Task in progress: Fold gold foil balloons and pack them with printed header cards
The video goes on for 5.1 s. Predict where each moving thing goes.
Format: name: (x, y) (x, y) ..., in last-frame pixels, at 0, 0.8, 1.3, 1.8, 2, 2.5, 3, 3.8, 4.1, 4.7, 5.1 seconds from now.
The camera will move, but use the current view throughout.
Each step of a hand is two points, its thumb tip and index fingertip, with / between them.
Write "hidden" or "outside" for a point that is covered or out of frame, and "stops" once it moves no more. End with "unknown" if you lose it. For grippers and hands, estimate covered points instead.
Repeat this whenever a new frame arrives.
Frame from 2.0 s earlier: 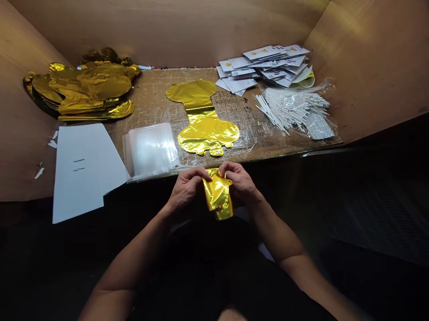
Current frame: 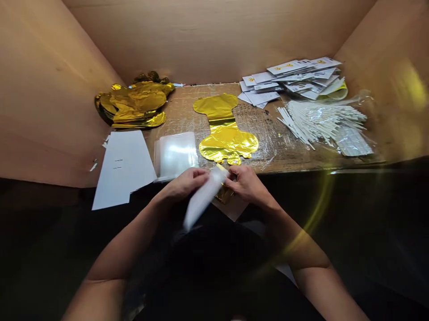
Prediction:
white printed header card: (208, 196) (230, 159) (231, 159) (226, 172) (228, 176) (216, 198) (204, 192) (213, 203) (227, 189) (235, 173) (246, 178)
white plastic straw: hidden (288, 123) (250, 147) hidden hidden hidden hidden hidden hidden hidden hidden
clear plastic bag: (177, 154) (177, 154) (177, 154) (177, 154) (177, 154) (172, 158) (178, 152) (183, 144) (204, 168) (233, 172) (243, 179)
right hand: (225, 181)/(230, 185) (296, 130)/(295, 129) (250, 139)/(254, 146) (234, 164)/(231, 168) (236, 174)/(231, 171) (225, 187)/(216, 186) (214, 182)/(207, 183) (221, 192)/(213, 194) (232, 183)/(227, 185) (245, 185)/(241, 190) (251, 189)/(247, 199)

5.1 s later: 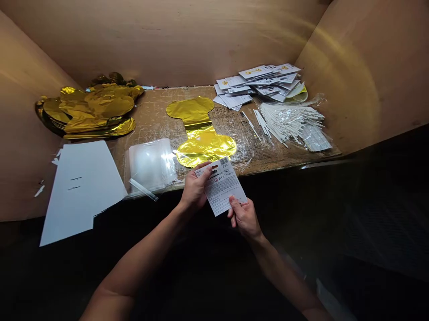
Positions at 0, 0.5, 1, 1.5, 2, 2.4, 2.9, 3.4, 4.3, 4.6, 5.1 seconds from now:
white printed header card: (222, 186) (241, 174) (241, 173) (240, 155) (239, 149) (238, 154) (238, 165) (220, 58) (212, 87) stops
clear plastic bag: (222, 186) (242, 174) (242, 173) (241, 155) (239, 149) (238, 154) (238, 165) (220, 58) (212, 87) stops
gold foil balloon: (200, 131) (200, 131) (200, 131) (200, 131) (200, 131) (200, 131) (200, 131) (200, 131) (198, 128) (201, 134) (196, 121)
left hand: (217, 171)/(216, 169) (239, 191)/(237, 171) (241, 192)/(245, 174) (241, 170)/(239, 167) (236, 159)/(235, 165) (234, 165)/(235, 170) (234, 174)/(236, 176) (172, 167)/(170, 164) (187, 98)/(180, 90) (199, 118)/(193, 117) (199, 128)/(204, 128)
right hand: (231, 194)/(229, 205) (246, 183)/(242, 189) (246, 188)/(239, 190) (249, 178)/(246, 184) (238, 173)/(233, 173) (268, 170)/(264, 168) (247, 173)/(254, 173) (221, 116)/(225, 114) (230, 126)/(233, 126) (226, 128)/(229, 130) (238, 174)/(241, 143)

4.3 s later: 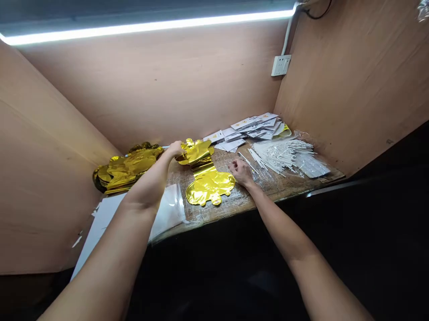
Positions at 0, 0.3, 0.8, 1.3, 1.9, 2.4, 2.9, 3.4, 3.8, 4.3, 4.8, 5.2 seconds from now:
gold foil balloon: (203, 169) (205, 174) (199, 166) (215, 193) (219, 202) (220, 220) (221, 229) (220, 255) (209, 238) (194, 241) (199, 248) (198, 256)
white printed header card: (99, 227) (99, 227) (99, 227) (99, 227) (99, 227) (99, 227) (99, 227) (99, 227) (99, 227) (105, 236) stops
left hand: (193, 149)/(188, 145) (204, 162)/(199, 161) (203, 170)/(207, 170) (207, 203)/(210, 195) (213, 201)/(214, 205) (220, 221)/(223, 222) (218, 235)/(214, 220) (213, 251)/(218, 252) (106, 241)/(82, 242) (104, 242)/(87, 245) (102, 237)/(87, 240) (110, 233)/(96, 231)
right hand: (230, 164)/(232, 163) (226, 166)/(229, 167) (240, 207)/(236, 178) (227, 198)/(228, 205) (229, 201)/(231, 202) (228, 219)/(231, 220) unknown

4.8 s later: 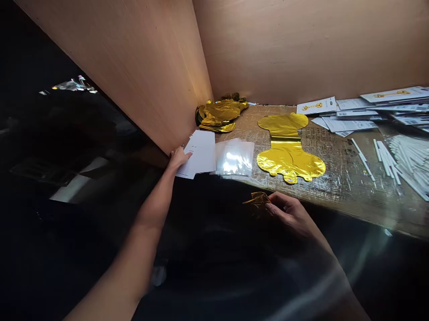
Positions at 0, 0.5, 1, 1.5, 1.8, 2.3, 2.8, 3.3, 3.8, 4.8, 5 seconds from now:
gold foil balloon: (259, 202) (256, 206) (248, 191) hidden hidden hidden hidden hidden hidden hidden hidden
white printed header card: (197, 153) (198, 153) (211, 144) (275, 215) (286, 198) (281, 172) (286, 179) (280, 192) (274, 191) (308, 197) (324, 227)
clear plastic bag: hidden hidden hidden hidden (238, 153) (238, 153) (238, 153) (238, 153) (239, 154) (288, 191) (300, 194)
left hand: (191, 154)/(184, 151) (196, 154)/(189, 148) (207, 146)/(204, 141) (271, 191)/(266, 190) (284, 184)/(277, 183) (276, 162)/(275, 156) (283, 169)/(281, 164) (222, 155)/(210, 153) (230, 156)/(230, 158) (296, 189)/(296, 195) (302, 186)/(295, 194)
right hand: (266, 203)/(267, 208) (261, 209)/(263, 213) (256, 188)/(258, 193) (277, 200)/(285, 207) (293, 192)/(289, 189) (372, 168)/(370, 172) (303, 170)/(304, 180) (291, 189)/(279, 189) (287, 188)/(274, 191) (330, 196)/(310, 194) (345, 222)/(322, 222)

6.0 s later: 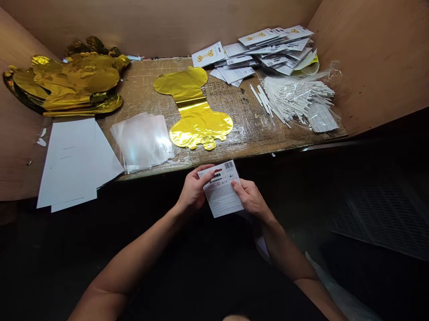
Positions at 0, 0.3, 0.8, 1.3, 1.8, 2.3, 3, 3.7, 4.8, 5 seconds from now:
white printed header card: (221, 189) (221, 170) (234, 153) (235, 150) (235, 132) (235, 128) (235, 138) (238, 149) (233, 19) (233, 19)
clear plastic bag: (218, 185) (221, 170) (236, 153) (237, 150) (236, 132) (235, 127) (235, 138) (238, 149) (233, 19) (233, 19)
left hand: (217, 171)/(214, 169) (216, 157)/(214, 155) (233, 167)/(225, 151) (235, 170)/(240, 158) (233, 142)/(233, 146) (232, 140)/(233, 145) (230, 145)/(233, 148) (227, 150)/(233, 150) unknown
right hand: (232, 180)/(230, 191) (234, 183)/(231, 195) (246, 169)/(241, 178) (244, 165)/(241, 174) (237, 151)/(233, 152) (231, 151)/(231, 154) unknown

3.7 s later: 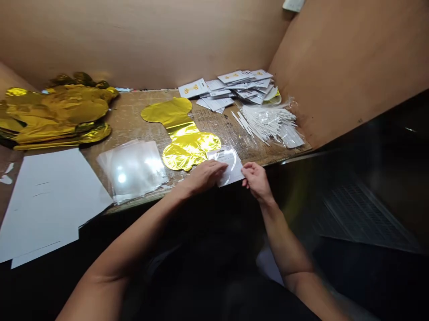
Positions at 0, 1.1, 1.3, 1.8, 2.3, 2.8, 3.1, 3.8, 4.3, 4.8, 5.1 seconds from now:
white printed header card: (227, 167) (213, 65) stops
clear plastic bag: (227, 167) (213, 65) stops
gold foil balloon: (184, 133) (184, 133) (185, 136) (183, 136) (192, 145) (195, 158) (191, 166) (200, 192) (205, 194) (207, 215) (196, 208)
right hand: (239, 166)/(244, 168) (208, 136)/(209, 139) (207, 137)/(208, 140) (207, 140)/(208, 144) (211, 169)/(210, 146) (205, 158)/(207, 162) (210, 174)/(211, 170) (208, 186)/(210, 185) (206, 183)/(203, 176) (210, 201)/(205, 201) (204, 196)/(207, 198)

